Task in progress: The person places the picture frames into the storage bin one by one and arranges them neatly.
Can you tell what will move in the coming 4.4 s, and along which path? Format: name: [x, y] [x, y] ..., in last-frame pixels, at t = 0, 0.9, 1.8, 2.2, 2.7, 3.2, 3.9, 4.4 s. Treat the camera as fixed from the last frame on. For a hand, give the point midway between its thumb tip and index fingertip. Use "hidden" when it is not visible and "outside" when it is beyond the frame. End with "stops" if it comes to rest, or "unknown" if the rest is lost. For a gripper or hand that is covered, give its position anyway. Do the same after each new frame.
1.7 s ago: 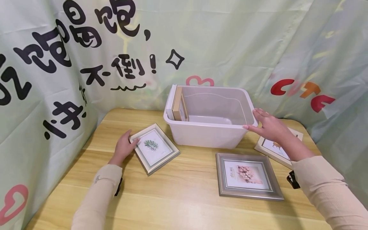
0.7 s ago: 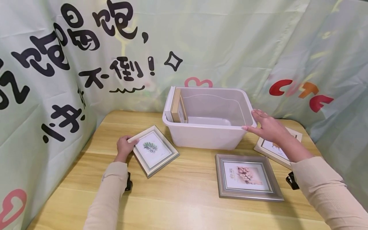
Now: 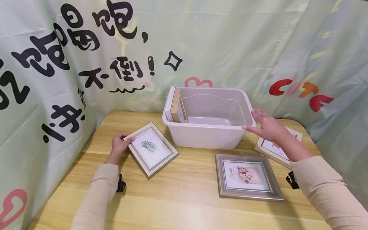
cream picture frame with green leaf print: [151, 149] [151, 145] [151, 139] [152, 135] [150, 127] [147, 116] [143, 99] [135, 84]
left hand: [134, 137] [132, 125] [135, 119] [139, 116] [141, 112] [137, 100] [130, 83] [118, 66]

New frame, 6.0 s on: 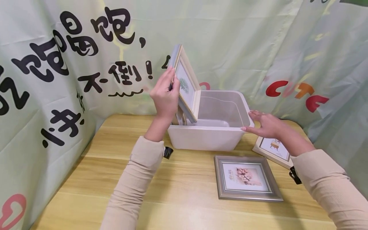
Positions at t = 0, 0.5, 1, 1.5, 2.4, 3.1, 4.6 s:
cream picture frame with green leaf print: [186, 85] [189, 95] [188, 102] [185, 103] [184, 104] [186, 108] [183, 109]
left hand: [176, 71] [184, 87] [191, 97] [191, 104] [186, 111] [188, 99] [170, 117]

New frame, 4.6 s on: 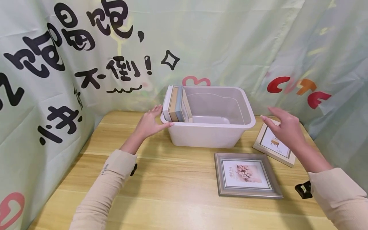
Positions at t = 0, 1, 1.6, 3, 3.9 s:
gray picture frame with pink flower print: [247, 174] [247, 175] [246, 175] hidden [268, 156]
right hand: [268, 113] [267, 159] [267, 164] unknown

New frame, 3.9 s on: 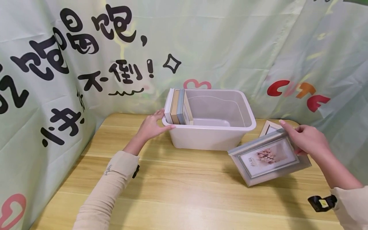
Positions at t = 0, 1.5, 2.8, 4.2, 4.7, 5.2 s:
gray picture frame with pink flower print: [269, 158] [279, 155] [297, 118] [254, 86] [232, 93] [218, 102]
right hand: [292, 133] [301, 128] [334, 109] [286, 78] [252, 86] [233, 96]

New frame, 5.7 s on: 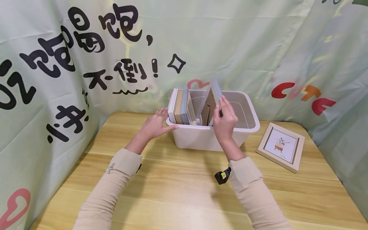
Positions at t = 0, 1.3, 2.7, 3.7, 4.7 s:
gray picture frame with pink flower print: [211, 105] [194, 106] stops
right hand: [223, 101] [196, 110] [201, 103] [241, 116] [272, 137]

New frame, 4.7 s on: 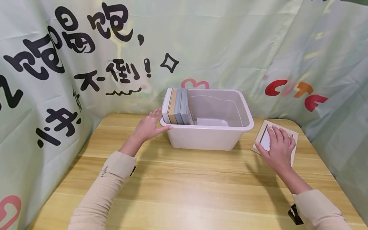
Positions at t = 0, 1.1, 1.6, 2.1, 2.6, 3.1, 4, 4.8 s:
light wood picture frame with potted plant print: [275, 142] [275, 143] [275, 143] [276, 143] [276, 142] [276, 144] [279, 148] [282, 152]
right hand: [266, 135] [256, 154] [255, 153] [255, 150] [255, 149] [256, 152] [262, 161] [266, 168]

